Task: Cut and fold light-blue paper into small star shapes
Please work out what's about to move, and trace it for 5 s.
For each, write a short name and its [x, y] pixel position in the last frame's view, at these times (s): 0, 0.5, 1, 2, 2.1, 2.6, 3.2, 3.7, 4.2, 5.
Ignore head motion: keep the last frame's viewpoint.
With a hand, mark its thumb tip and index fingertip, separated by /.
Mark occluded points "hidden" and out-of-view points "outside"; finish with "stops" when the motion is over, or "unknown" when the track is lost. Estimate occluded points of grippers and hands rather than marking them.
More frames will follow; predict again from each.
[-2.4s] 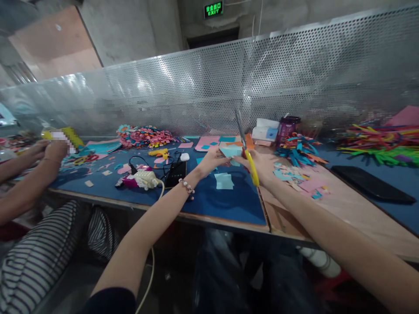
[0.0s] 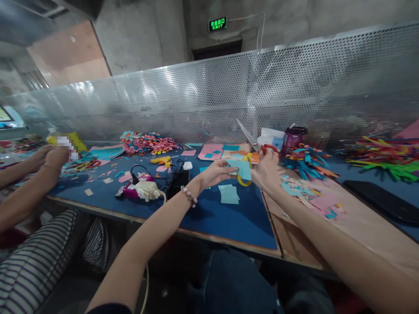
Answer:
scissors with yellow and red handles: [252, 152] [254, 155] [256, 159] [245, 170] stops
light-blue paper square: [239, 168] [236, 159] [220, 150] stops
left hand: [239, 168]/[241, 165] [236, 160]/[230, 161] [224, 155]/[219, 156] [225, 154]/[222, 155] [225, 155]/[222, 155] [226, 154]/[223, 155] [227, 154]/[225, 155] [226, 154]/[225, 154] [221, 152]/[222, 153] [223, 152]/[224, 153]

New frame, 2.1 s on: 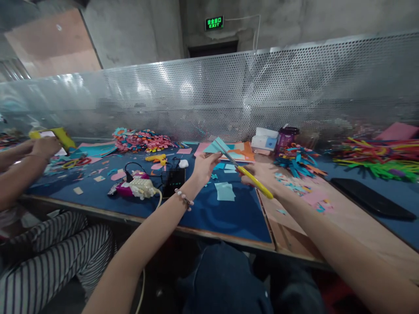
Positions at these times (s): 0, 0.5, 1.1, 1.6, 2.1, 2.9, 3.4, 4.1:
light-blue paper square: [217, 147] [217, 146] [217, 146] [218, 147] [217, 147] [218, 147] [217, 148] [209, 155]
left hand: [221, 153]/[218, 154] [222, 153]/[219, 154] [223, 153]/[221, 154] [222, 153]/[221, 153] [217, 150]/[218, 152] [219, 151]/[220, 152] [219, 151]/[219, 154] [210, 156]/[210, 158]
right hand: [242, 179]/[237, 173] [243, 180]/[237, 174] [242, 180]/[237, 174] [243, 178]/[238, 177] [243, 179]/[239, 179] [242, 178]/[241, 182] [239, 178]/[242, 184] unknown

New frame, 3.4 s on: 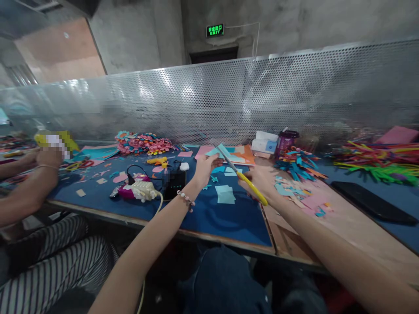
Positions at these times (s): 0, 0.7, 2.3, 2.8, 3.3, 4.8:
scissors with yellow and red handles: [238, 174] hidden [249, 178] stops
light-blue paper square: [218, 152] [210, 158] [210, 161] [209, 159] [213, 160] [221, 165]
left hand: [219, 154]/[220, 157] [210, 159]/[211, 161] [213, 161]/[213, 165] [211, 160]/[211, 164] [217, 162]/[217, 165] [219, 159]/[224, 164]

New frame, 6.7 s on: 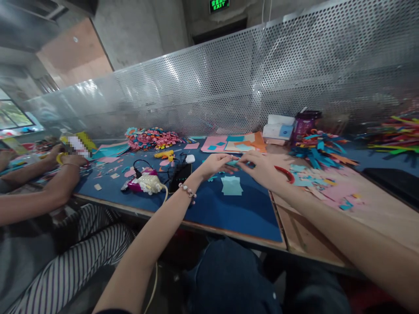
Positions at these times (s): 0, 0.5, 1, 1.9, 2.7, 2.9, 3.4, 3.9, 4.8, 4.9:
right hand: [239, 162]/[238, 166] [241, 160]/[243, 161] [240, 166]/[235, 155] [239, 160]/[241, 161] [238, 161]/[241, 162] [238, 162]/[241, 163] [235, 165]/[240, 165] [235, 165]/[238, 165] [237, 164]/[239, 169] [237, 164]/[239, 169]

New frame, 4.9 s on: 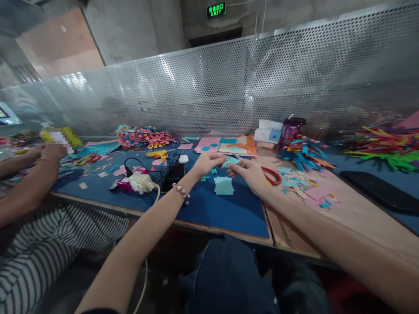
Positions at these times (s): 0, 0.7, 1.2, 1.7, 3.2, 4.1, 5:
right hand: [230, 164]/[232, 169] [230, 164]/[233, 169] [231, 163]/[233, 167] [232, 161]/[235, 169] [239, 157]/[236, 163] [227, 166]/[227, 172] [227, 166]/[226, 172]

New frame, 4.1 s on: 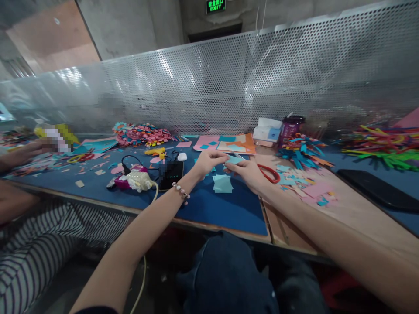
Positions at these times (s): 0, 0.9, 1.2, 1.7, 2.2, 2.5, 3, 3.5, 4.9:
right hand: [226, 165]/[226, 170] [226, 164]/[225, 170] [225, 166]/[226, 171] [225, 164]/[225, 171] [225, 164]/[225, 171] [225, 163]/[226, 170] [224, 165]/[226, 170] [224, 165]/[224, 170] [231, 159]/[233, 165]

